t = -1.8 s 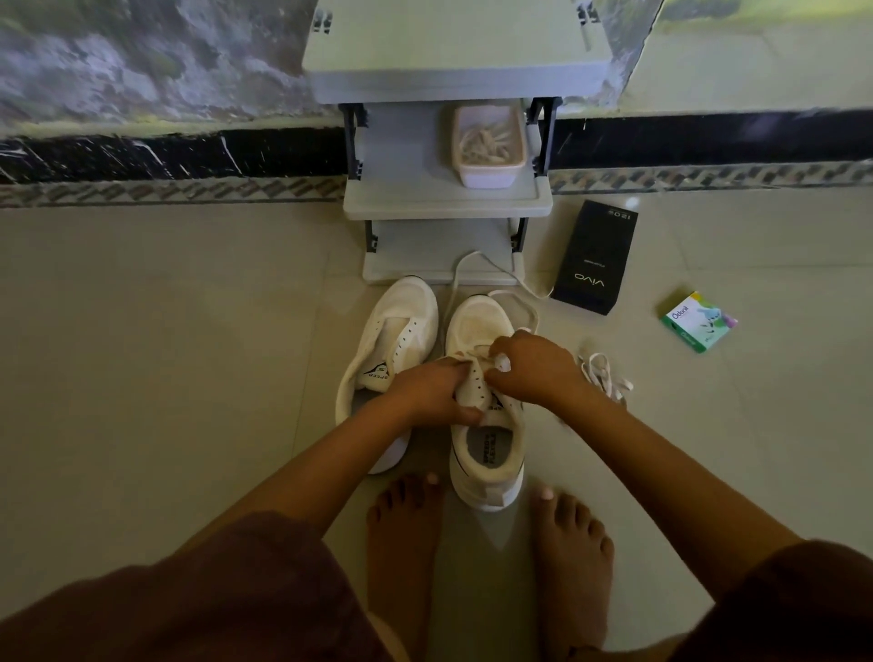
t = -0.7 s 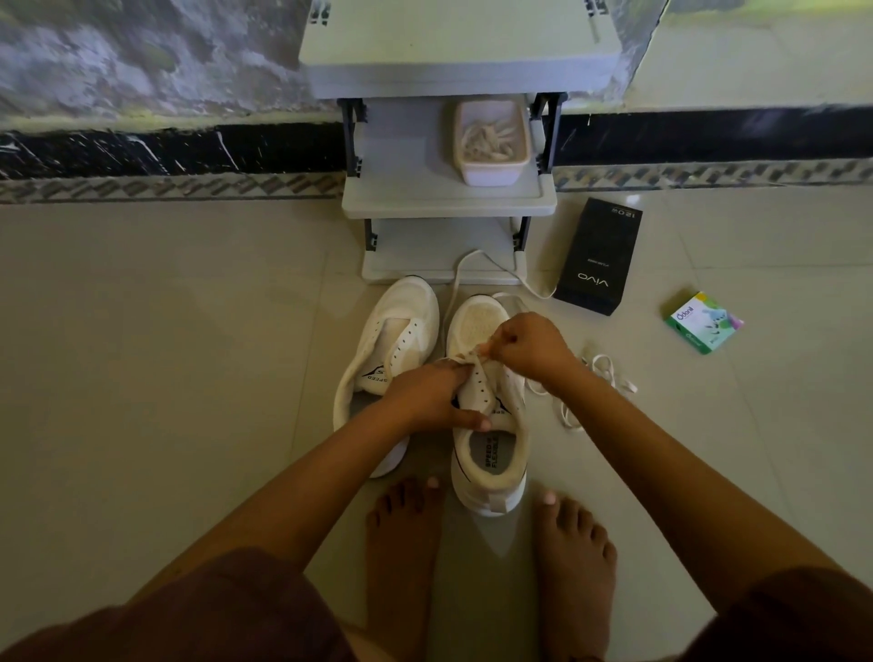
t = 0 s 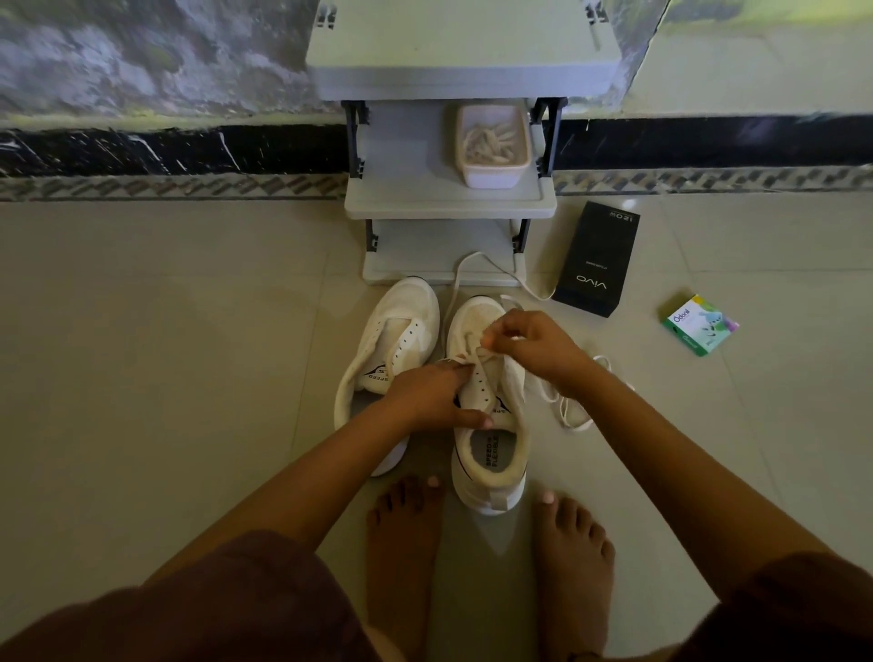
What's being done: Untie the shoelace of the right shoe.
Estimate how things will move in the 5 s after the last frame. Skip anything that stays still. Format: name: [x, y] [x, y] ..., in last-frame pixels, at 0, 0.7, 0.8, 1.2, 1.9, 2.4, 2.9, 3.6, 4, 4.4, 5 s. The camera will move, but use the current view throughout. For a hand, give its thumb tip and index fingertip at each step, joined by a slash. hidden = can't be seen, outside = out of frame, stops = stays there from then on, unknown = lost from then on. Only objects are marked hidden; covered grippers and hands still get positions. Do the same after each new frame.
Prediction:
white shoelace: [483, 330] [478, 334] [488, 318] [473, 341] [471, 345] [484, 312] [470, 339] [469, 331] [471, 327] [481, 328] [498, 301]
right hand: [481, 338]/[480, 344] [486, 340]/[484, 344] [492, 315]/[485, 316] [487, 363]/[491, 362] [489, 370]/[494, 367] [486, 314]/[479, 311] [485, 359]/[486, 355] [490, 347]/[496, 344] [483, 359]/[484, 348] [497, 342]/[494, 345] [524, 274]/[525, 258]

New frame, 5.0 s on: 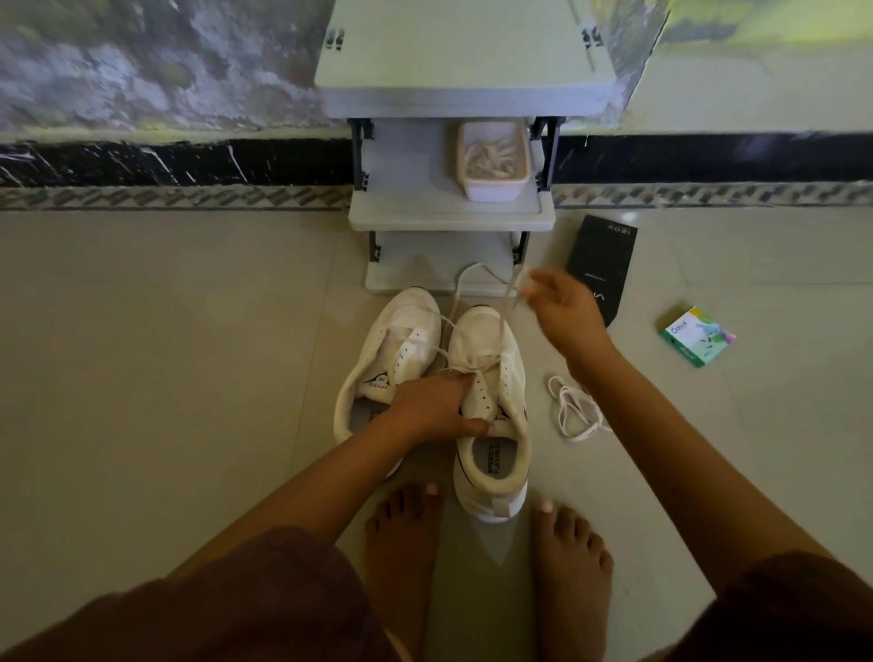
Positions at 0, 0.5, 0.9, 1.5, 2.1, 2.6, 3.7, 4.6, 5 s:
white shoelace: [496, 311] [481, 335] [496, 336] [494, 334] [495, 338] [497, 346] [537, 362] [523, 374] [521, 363]
left hand: [494, 425]/[473, 368] [479, 367]/[465, 360] [494, 373]/[483, 363] [489, 358]/[490, 355] [493, 362]/[488, 364] [486, 366]/[486, 368] [521, 370]/[522, 350] [478, 363]/[484, 369] [493, 378]/[496, 354]
right hand: [522, 286]/[523, 270] [484, 426]/[511, 361] [479, 417]/[511, 361] stops

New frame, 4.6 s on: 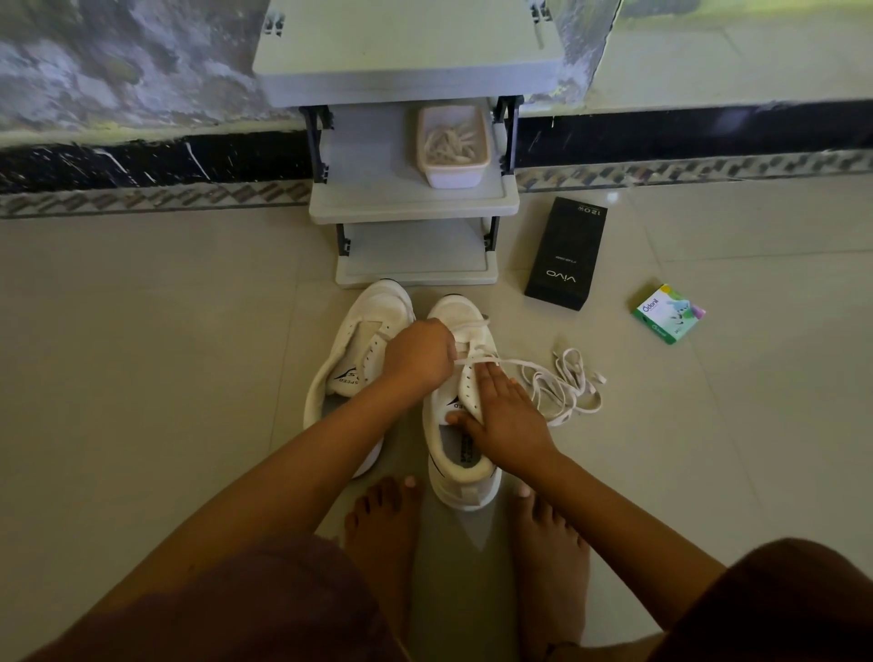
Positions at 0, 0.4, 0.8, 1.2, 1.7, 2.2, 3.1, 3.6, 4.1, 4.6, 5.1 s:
white shoelace: [494, 360] [492, 350] [493, 338] [498, 357] [492, 326] [495, 330] [497, 334] [497, 334] [495, 332] [498, 330] [498, 339]
left hand: [449, 352]/[455, 358] [464, 367]/[467, 342] [480, 335]/[482, 328] [443, 352]/[452, 349] [487, 311]/[488, 308] [454, 364]/[453, 331] [446, 347]/[450, 342] [451, 366]/[458, 341] [477, 342]/[481, 338] [487, 345]/[489, 343] [446, 349]/[447, 344]

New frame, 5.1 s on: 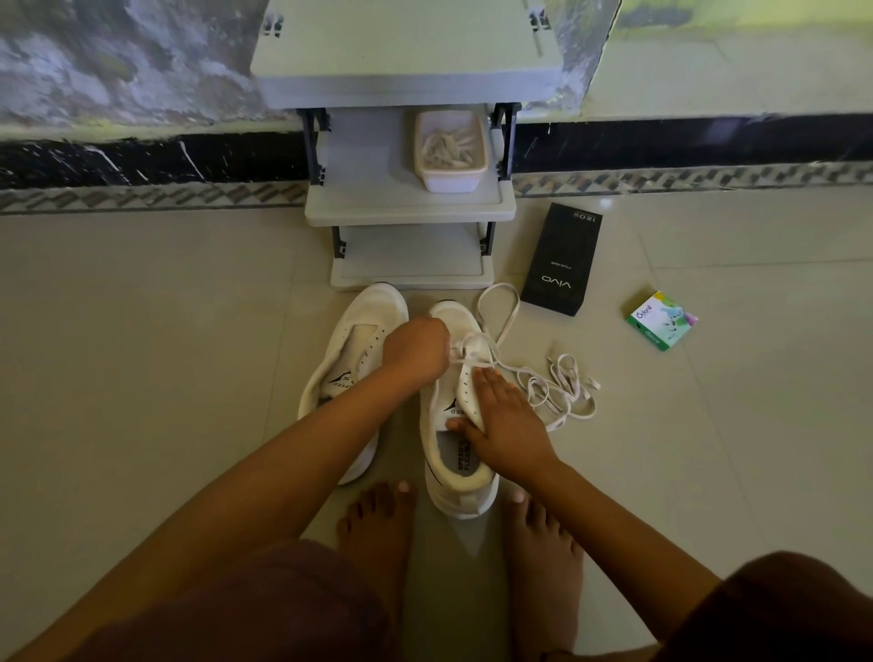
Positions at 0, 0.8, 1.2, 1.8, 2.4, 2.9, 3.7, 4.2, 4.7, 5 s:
left hand: [442, 353]/[443, 349] [468, 354]/[469, 353] [442, 357]/[457, 347] [452, 371]/[455, 349] [479, 334]/[486, 327] [440, 350]/[439, 340] [452, 350]/[447, 348] [453, 363]/[449, 334] [456, 350]/[453, 350] [445, 336]/[448, 339]

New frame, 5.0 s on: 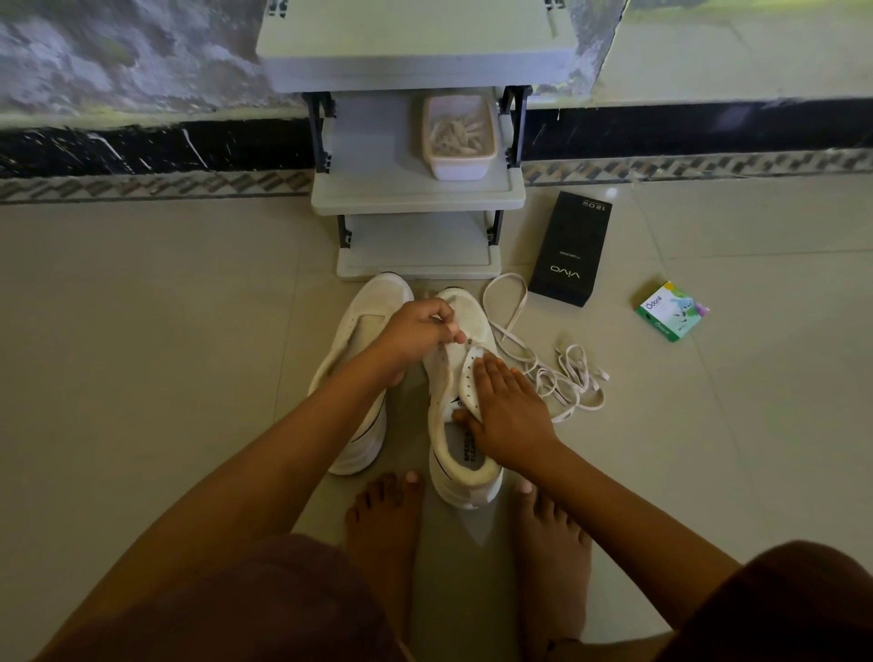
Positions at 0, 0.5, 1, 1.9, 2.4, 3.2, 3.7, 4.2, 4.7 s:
white shoelace: [502, 329] [503, 325] [492, 314] [496, 320] [495, 288] [497, 324] [500, 326] [498, 327] [507, 318]
white sneaker (right-foot): [464, 399] [461, 398] [460, 397] [460, 398] [461, 398] [461, 399] [462, 400] [465, 398] [475, 414]
left hand: [453, 326]/[457, 330] [448, 371]/[449, 320] [460, 403]/[443, 340] [461, 406]/[443, 345] [465, 407]/[447, 345] [465, 408]/[447, 343] [464, 408]/[446, 343] [460, 414]/[449, 346] [448, 400]/[446, 380]
right hand: [451, 406]/[475, 353] [464, 369]/[475, 341] [485, 340]/[485, 339] [485, 348]/[490, 357] [520, 224]/[514, 227] [474, 351]/[486, 354] [494, 349]/[498, 354] [488, 328]/[490, 328] [494, 308]/[496, 311]

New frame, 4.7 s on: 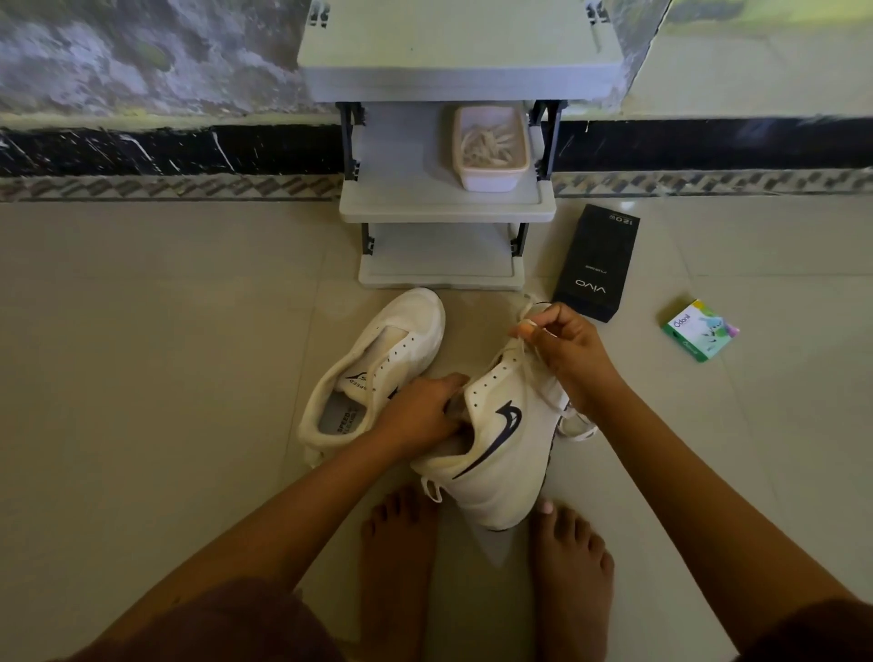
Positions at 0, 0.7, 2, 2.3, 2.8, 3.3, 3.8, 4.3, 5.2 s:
white shoelace: [536, 334] [522, 338] [522, 330] [518, 340] [533, 342] [515, 363] [561, 291] [530, 362] [522, 361]
white sneaker (right-foot): [498, 430] [485, 398] [485, 411] stops
left hand: [471, 415]/[468, 394] [488, 405]/[489, 352] [497, 428]/[471, 393] [499, 428]/[475, 388] [499, 430]/[468, 402] stops
right hand: [522, 323]/[524, 327] [519, 337]/[514, 334] [524, 332]/[525, 340] [517, 351]/[517, 351] [537, 292]/[530, 302] [518, 366]/[518, 368] [567, 266]/[548, 270] [518, 362]/[522, 358] [515, 366]/[518, 360]

